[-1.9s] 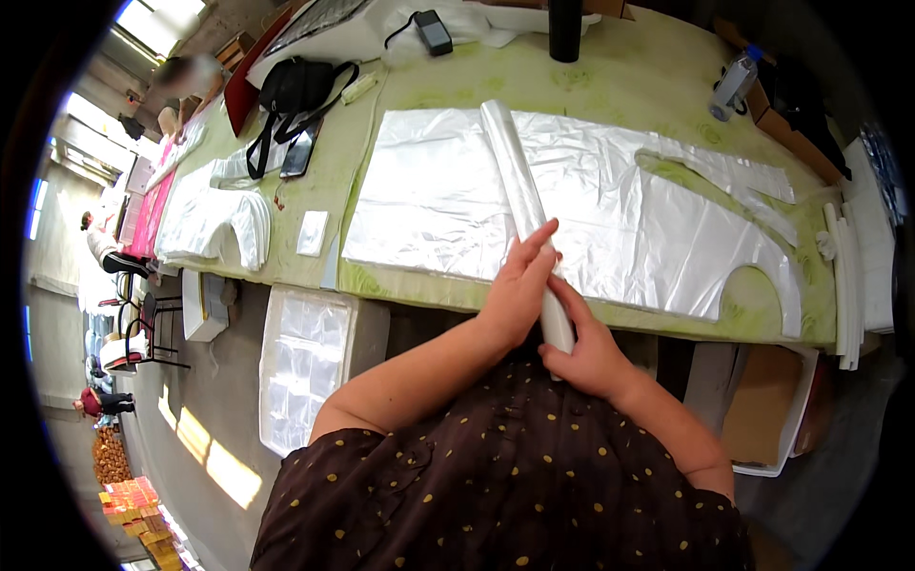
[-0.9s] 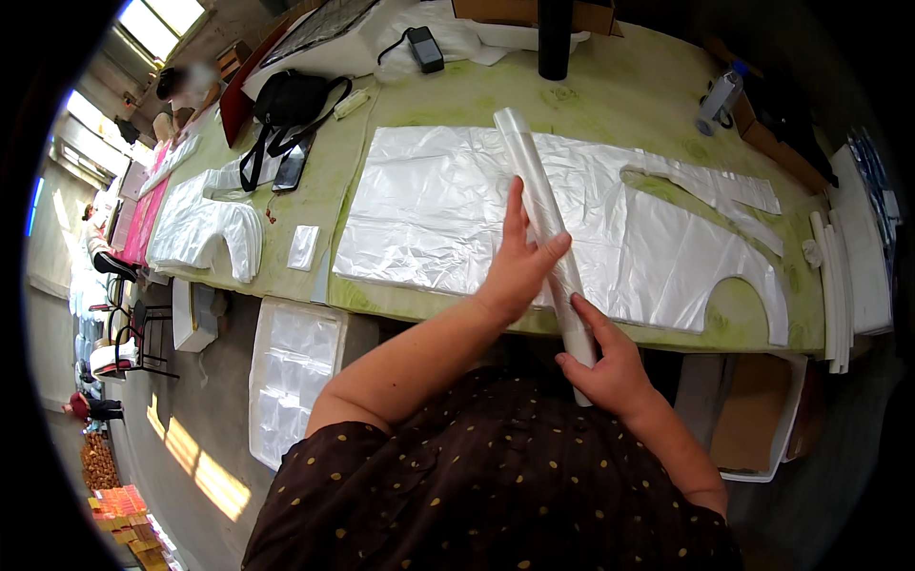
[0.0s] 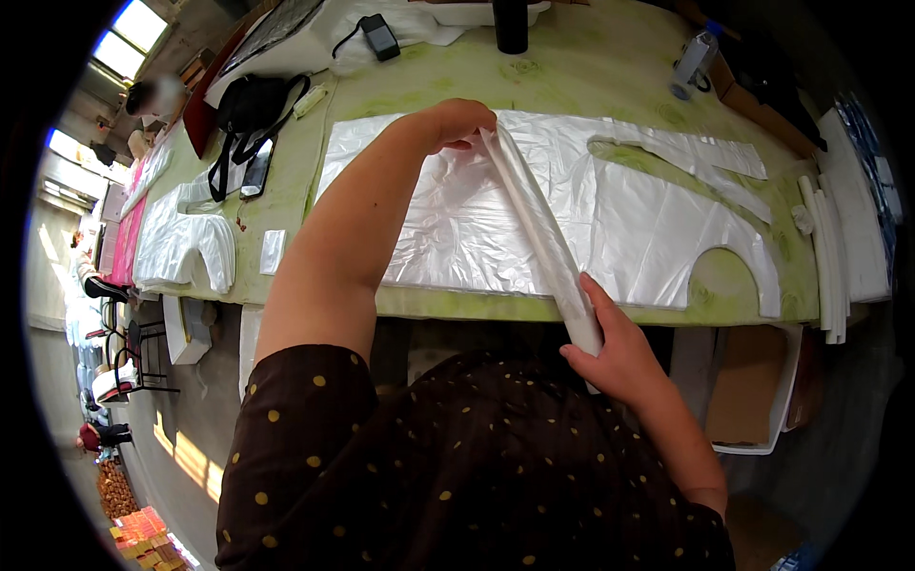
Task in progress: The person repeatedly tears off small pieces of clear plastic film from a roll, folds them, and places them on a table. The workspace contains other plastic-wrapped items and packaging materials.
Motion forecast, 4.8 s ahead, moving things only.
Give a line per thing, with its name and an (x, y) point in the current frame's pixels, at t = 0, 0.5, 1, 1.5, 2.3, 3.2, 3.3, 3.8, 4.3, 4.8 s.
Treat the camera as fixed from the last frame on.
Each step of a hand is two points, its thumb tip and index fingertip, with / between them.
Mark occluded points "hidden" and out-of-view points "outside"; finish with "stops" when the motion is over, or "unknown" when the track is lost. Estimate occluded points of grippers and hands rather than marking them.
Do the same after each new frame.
white rolling tube: (558, 271) (617, 369) (650, 290) (610, 158) (649, 169) stops
clear plastic apron sheet: (540, 231) (539, 220) (530, 218) (530, 242) (531, 291) (542, 281) (542, 291) (549, 278) (531, 242) (542, 250)
left hand: (492, 128)/(493, 130) (486, 139)/(481, 136) (524, 317)/(559, 246) (509, 315)/(553, 297) (516, 317)/(547, 281) (524, 292)/(536, 243) (521, 290)/(537, 241) (519, 281)/(512, 215) (521, 274)/(514, 215) (535, 307)/(539, 238)
right hand: (569, 352)/(584, 276) (647, 468)/(653, 436) (673, 394)/(686, 355) (659, 211)/(663, 176) (543, 306)/(537, 277) (538, 286)/(536, 241) (537, 291)/(531, 243) (540, 281)/(534, 267) (539, 239)/(548, 245) (547, 289)/(562, 254)

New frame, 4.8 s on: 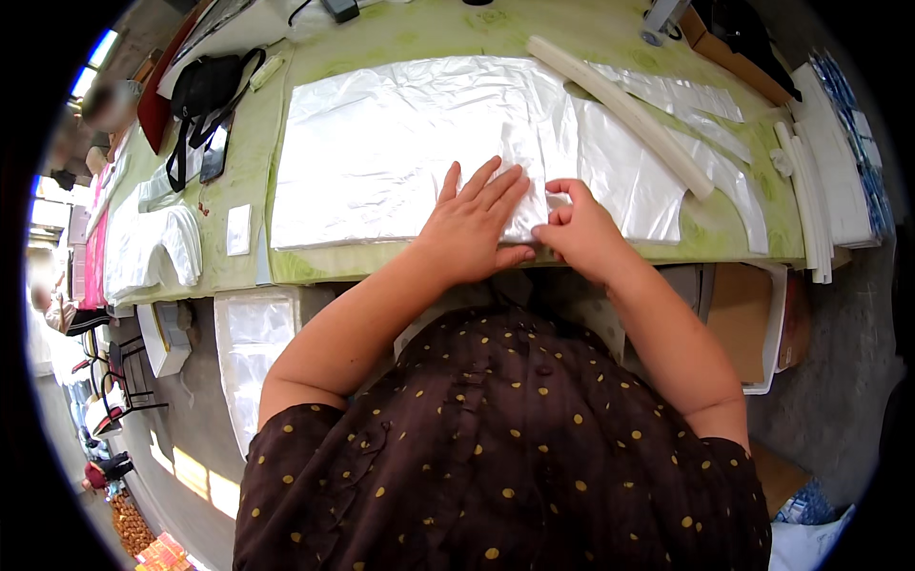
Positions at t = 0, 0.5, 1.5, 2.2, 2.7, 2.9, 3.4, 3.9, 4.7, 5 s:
clear plastic apron sheet: (525, 193) (525, 239) (516, 183) (519, 184) (504, 301) (491, 286) (477, 261) (415, 233) (246, 219) (246, 218)
left hand: (523, 253)/(521, 181) (490, 252)/(511, 206) (496, 199)/(490, 170) (499, 285)/(503, 273) (487, 269)/(491, 267) (464, 253)/(469, 251) (415, 206)/(413, 200) (391, 242)/(353, 207) (255, 222)/(217, 205) (257, 217)/(220, 210)
right hand: (535, 233)/(546, 196) (568, 254)/(546, 219) (536, 193)/(550, 195) (533, 205)/(527, 158) (513, 308)/(516, 268) (510, 297)/(517, 256) (513, 267)/(521, 246) (472, 252)/(476, 241) (506, 275)/(505, 267) (506, 273)/(505, 264)

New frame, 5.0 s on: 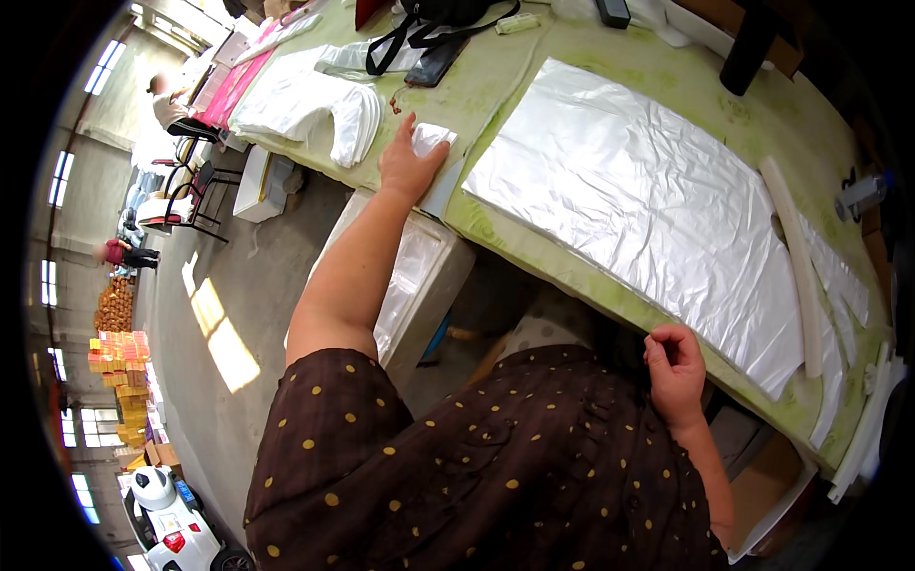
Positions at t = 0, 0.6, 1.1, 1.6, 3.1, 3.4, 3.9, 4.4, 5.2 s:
clear plastic apron sheet: (433, 140) (449, 149) (452, 146) (428, 148) hidden hidden hidden hidden hidden
small stack of folded plastic: hidden hidden hidden (436, 155) (423, 159) (423, 162) (591, 190) (626, 240) (627, 256)
left hand: (446, 147)/(410, 117) (459, 152)/(444, 119) (462, 155)/(442, 116) (434, 153)/(392, 127) (421, 172)/(399, 161) (426, 172)/(402, 152) (566, 204)/(587, 116) (614, 252)/(617, 186) (617, 244)/(618, 232)

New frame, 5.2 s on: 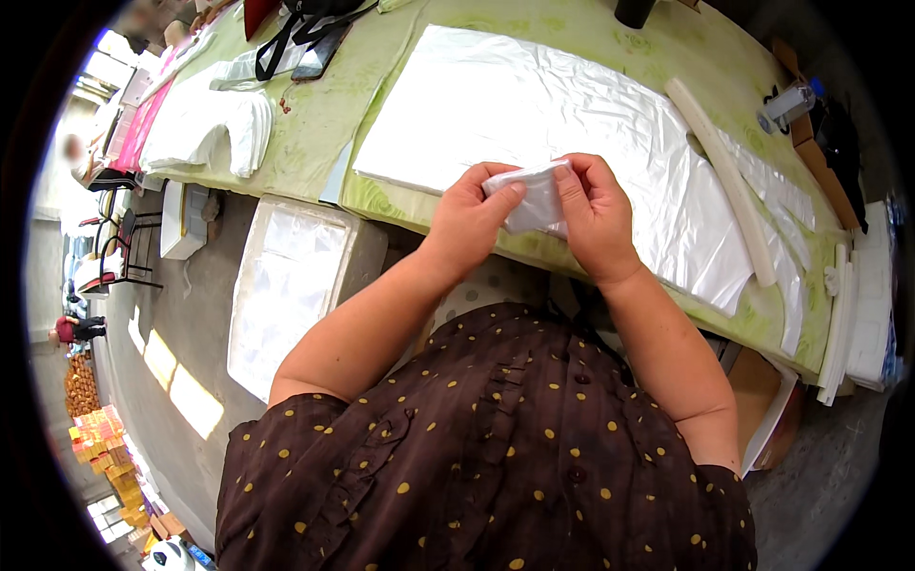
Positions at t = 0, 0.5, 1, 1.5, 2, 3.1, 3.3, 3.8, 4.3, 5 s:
white rolling tube: (731, 174) (731, 174) (731, 174) (731, 174) (731, 174) (684, 220) (701, 227) (683, 220) stops
small stack of folded plastic: (529, 197) (543, 203) (465, 189) (305, 149) (317, 135) (305, 140) stops
clear plastic apron sheet: (603, 136) (603, 136) (603, 136) (603, 136) (603, 136) (603, 136) (603, 136) (603, 136) (709, 223) (748, 220)
left hand: (519, 188)/(519, 177) (517, 214)/(498, 171) (442, 186)/(434, 154) (289, 146)/(278, 129) (327, 153)/(314, 123) (557, 172)/(558, 125) (515, 163)/(501, 117) (543, 171)/(536, 116) (703, 281)/(701, 264) (724, 256)/(722, 248)
right hand: (554, 174)/(553, 168) (561, 170)/(562, 167) (560, 194)/(556, 184) (592, 234)/(591, 227) (587, 239)/(587, 232) (659, 296)/(681, 258) (659, 306)/(684, 267) (649, 306)/(672, 261) (676, 348)/(683, 333) (771, 246)/(795, 239)

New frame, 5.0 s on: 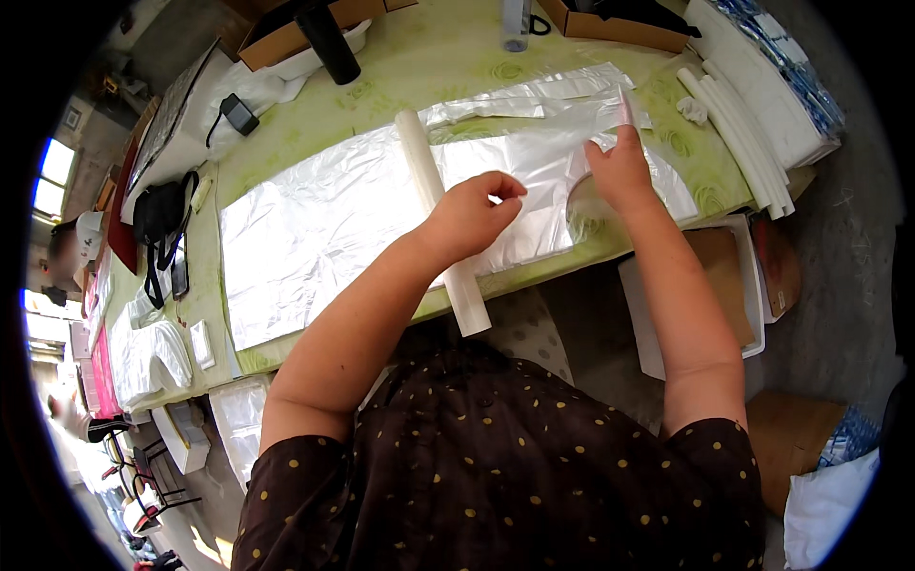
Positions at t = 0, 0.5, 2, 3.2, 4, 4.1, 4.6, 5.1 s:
white rolling tube: (436, 208) (436, 208) (436, 208) (436, 208) (415, 230) (413, 230) (401, 237) (390, 240)
clear plastic apron sheet: (465, 178) (448, 193) (492, 176) (398, 215) (385, 205) (382, 204) (368, 224) (364, 221)
left hand: (519, 206)/(519, 198) (531, 235)/(525, 226) (521, 227)/(517, 217) (308, 196)/(297, 180) (421, 251)/(412, 218) (416, 252)/(411, 217) (416, 213)/(416, 193) (399, 235)/(408, 204)
right hand: (587, 145)/(612, 115) (646, 204)/(644, 203) (572, 159)/(586, 121) (643, 153)/(667, 142) (453, 289)/(434, 266) (439, 295)/(416, 276) (453, 246)/(438, 223) (458, 140)/(473, 106)

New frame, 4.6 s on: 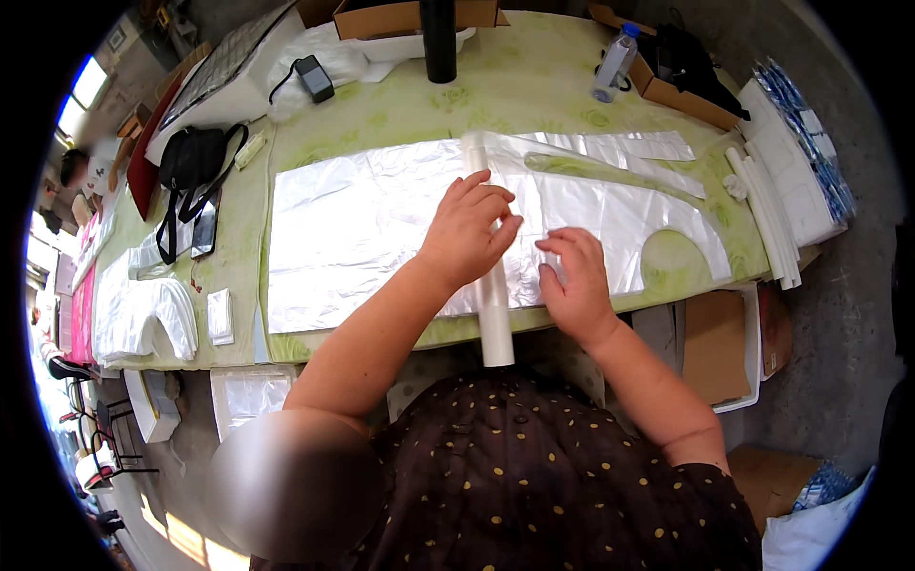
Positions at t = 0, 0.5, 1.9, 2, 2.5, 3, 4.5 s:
white rolling tube: (488, 250) (469, 250) (461, 248) (456, 251) (456, 249) (459, 251) (356, 263)
clear plastic apron sheet: (422, 228) (408, 225) (409, 214) (405, 219) (398, 228) (396, 227) (340, 228)
left hand: (510, 230)/(512, 211) (483, 247)/(495, 220) (480, 294)/(478, 251) (478, 296)/(476, 253) (470, 295)/(466, 251) (468, 282)/(468, 247) (394, 289)/(378, 242)
right hand: (544, 270)/(539, 245) (544, 170)/(562, 142) (505, 170)/(515, 127) (567, 136)/(593, 98) (614, 244)/(627, 204) (475, 373)/(457, 329) (507, 367)/(505, 358)

